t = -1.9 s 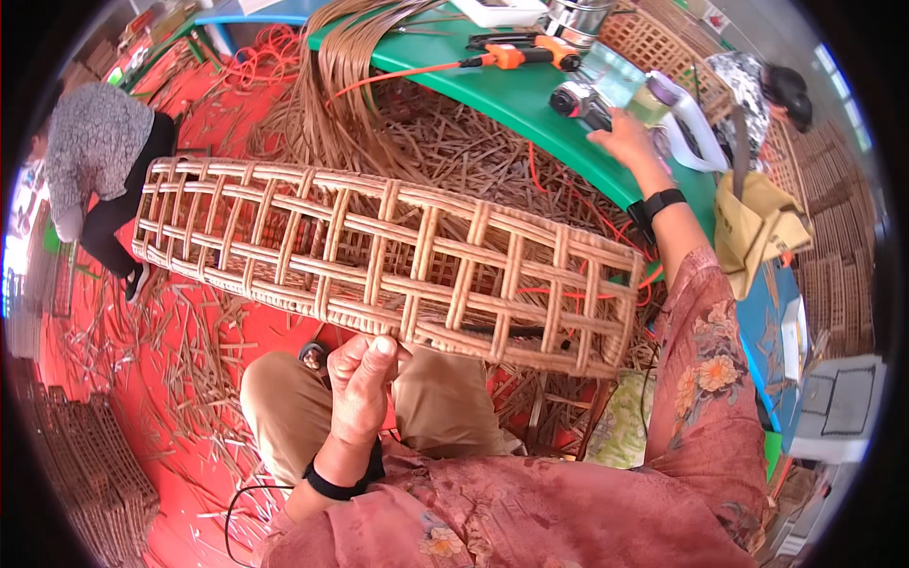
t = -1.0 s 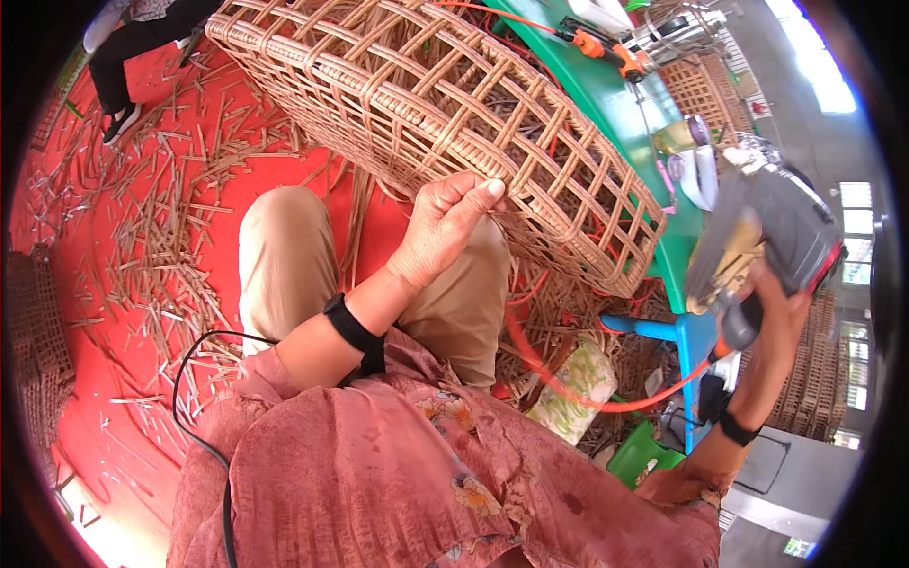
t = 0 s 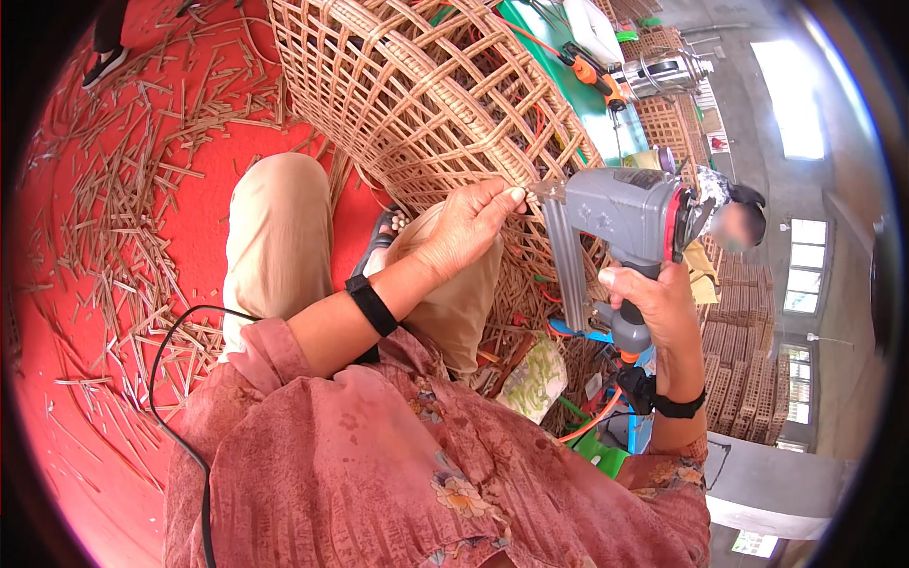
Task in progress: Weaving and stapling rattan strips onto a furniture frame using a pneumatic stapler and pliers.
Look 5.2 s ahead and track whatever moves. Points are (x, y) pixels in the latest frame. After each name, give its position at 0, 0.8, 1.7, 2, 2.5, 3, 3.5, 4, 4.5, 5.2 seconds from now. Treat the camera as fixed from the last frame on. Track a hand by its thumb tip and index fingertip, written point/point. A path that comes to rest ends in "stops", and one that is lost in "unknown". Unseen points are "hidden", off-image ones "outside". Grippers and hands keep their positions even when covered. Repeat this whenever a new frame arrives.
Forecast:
woven rattan basket frame: (433, 121) (433, 118) (434, 120) (444, 123) (463, 129) (453, 133) (454, 141) (461, 145) (457, 131) (451, 102)
gray pneumatic stapler: (621, 231) (626, 223) (616, 230) (655, 247) (705, 267) (609, 140) stops
pink-handled cutting pliers: hidden hidden hidden hidden (635, 211) (635, 211) (642, 207) (632, 206) (664, 207) (588, 300)
left hand: (519, 194)/(522, 212) (519, 194)/(523, 208) (516, 199)/(519, 218) (514, 192)/(515, 213) (500, 177)/(477, 217) (490, 183)/(475, 219) (485, 180)/(466, 226) (491, 176)/(462, 227) (476, 168)/(455, 210) (497, 281)/(505, 261)
right hand: (605, 274)/(616, 260) (615, 254)/(619, 247) (600, 267)/(605, 250) (638, 281)/(647, 267) (689, 286)/(692, 264) (585, 148)/(608, 140) (633, 187)/(641, 193) (625, 222)/(620, 226) (656, 214)/(656, 216) (560, 332)/(546, 295)

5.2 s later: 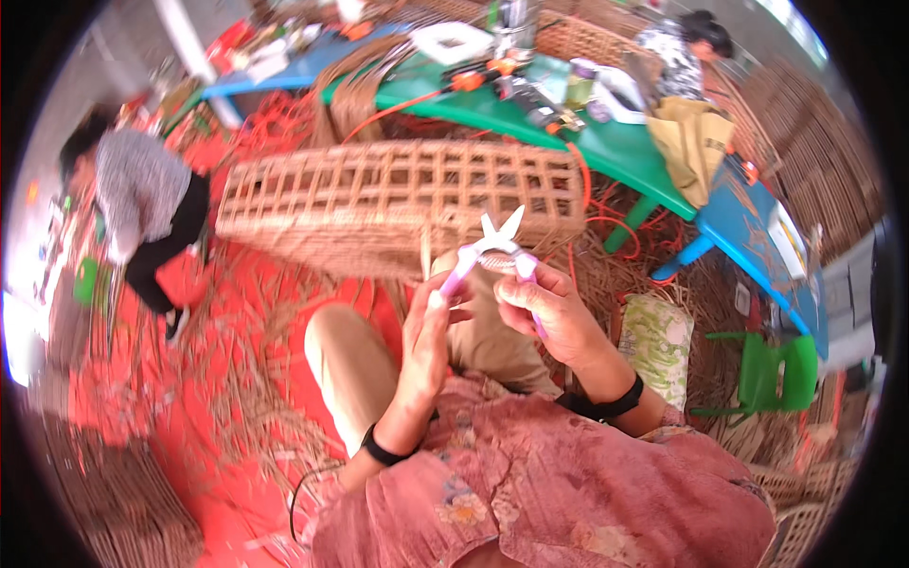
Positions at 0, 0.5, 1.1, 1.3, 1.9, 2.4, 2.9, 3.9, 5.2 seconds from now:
pink-handled cutting pliers: (494, 256) (508, 265) (473, 228) (470, 224) (461, 220) (462, 219) (467, 219) (621, 148) (609, 143)
short rattan strip end: (426, 253) (426, 253) (422, 260) (417, 257) (419, 253) (413, 254) (395, 259) hidden hidden
left hand: (434, 295)/(454, 276) (472, 301)/(460, 296) (419, 264)/(437, 263) (413, 257)/(433, 252) (413, 264)/(435, 255) (404, 263)/(427, 255) (392, 273)/(410, 264) (418, 235)/(418, 206) (435, 226)/(431, 202)
right hand: (502, 293)/(480, 277) (499, 322)/(486, 260) (503, 252)/(491, 190) (501, 252)/(489, 189) (490, 242)/(475, 185) (495, 243)/(475, 190) (498, 231)/(476, 194) (612, 148)/(635, 150) (464, 221)/(461, 205)

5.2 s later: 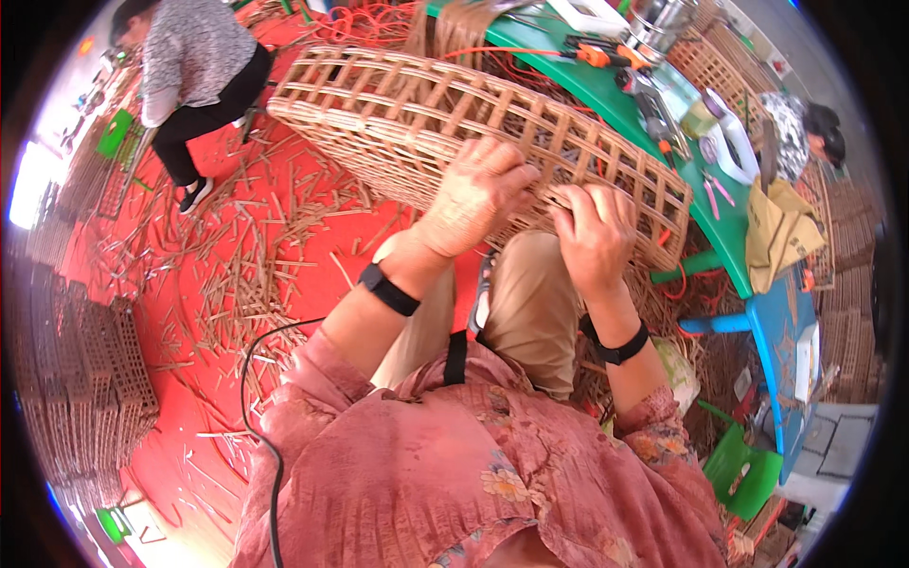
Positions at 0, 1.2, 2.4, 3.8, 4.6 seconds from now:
woven rattan basket frame: (476, 145) (474, 154) (479, 149) (328, 203) (340, 209)
left hand: (525, 201)/(534, 175) (447, 174)/(454, 149) (394, 84)/(403, 64) (262, 113)/(266, 110) (281, 129)/(283, 101)
right hand: (558, 210)/(564, 193) (604, 240)/(617, 219) (681, 188)/(692, 177) (262, 413)/(233, 248) (301, 443)/(249, 389)

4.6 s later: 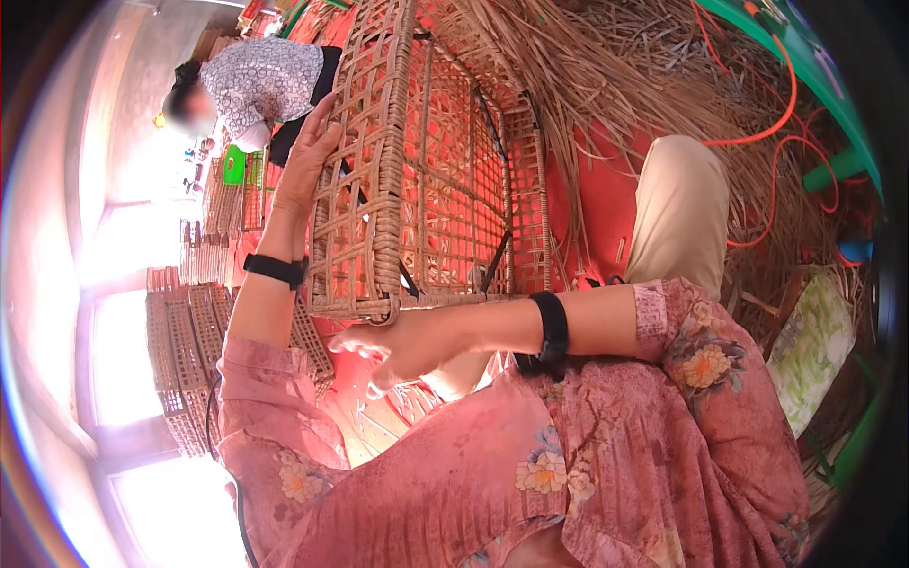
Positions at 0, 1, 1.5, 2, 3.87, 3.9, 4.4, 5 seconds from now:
woven rattan basket frame: (423, 170) (407, 131) (407, 122) (416, 115) (383, 160) stops
long rattan strip: hidden hidden hidden outside (462, 13) (479, 18) (754, 328) (668, 107)
left hand: (337, 126)/(334, 101) (324, 168)/(332, 132) (317, 182)/(322, 148) (316, 194)/(313, 167) (363, 110)/(400, 92) (356, 111)/(391, 92) (668, 386)/(662, 389) (656, 398)/(659, 393)
right hand: (392, 389)/(360, 346) (603, 150)/(590, 149) (566, 5)/(567, 11) outside (736, 347)/(739, 339) (740, 351)/(743, 342) (705, 65)/(660, 68) (723, 144)/(699, 167)

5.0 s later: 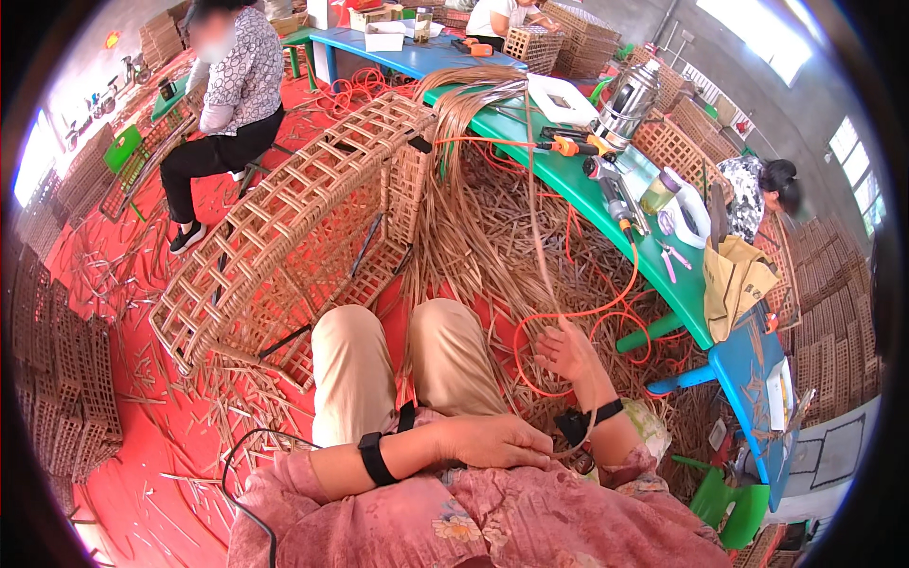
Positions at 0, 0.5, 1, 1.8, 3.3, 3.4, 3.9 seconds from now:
woven rattan basket frame: (295, 239) (295, 239) (295, 239) (295, 239) (286, 273) (294, 288) (330, 357)
long rattan strip: (547, 284) (608, 246) (492, 363) (406, 431) (472, 288) (441, 329) hidden
left hand: (543, 463)/(537, 466) (546, 382)/(551, 362) (401, 272)/(436, 272) (221, 403)/(235, 399) (244, 303)/(255, 272) (234, 352)/(242, 322) (292, 443)/(291, 423)
right hand: (568, 314)/(542, 329) (613, 275)/(599, 264) (613, 359)/(602, 358) (631, 372)/(631, 370) (491, 331)/(476, 322) (470, 356)/(457, 350) (419, 348)/(408, 347)

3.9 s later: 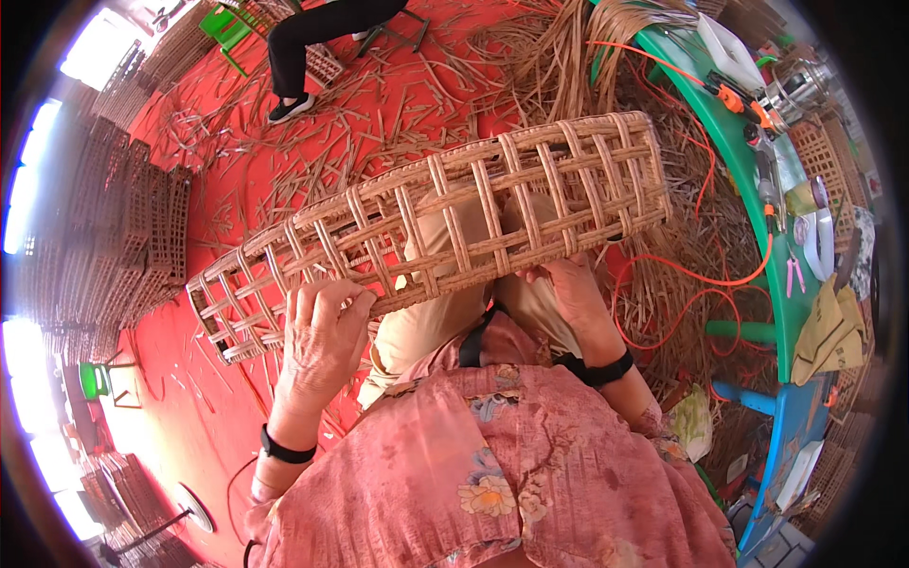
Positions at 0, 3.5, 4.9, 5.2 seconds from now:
woven rattan basket frame: (433, 230) (522, 263) (520, 267) (521, 277)
left hand: (361, 319)/(368, 297) (493, 211)/(506, 204) (500, 201)/(507, 198) (497, 203)/(507, 201)

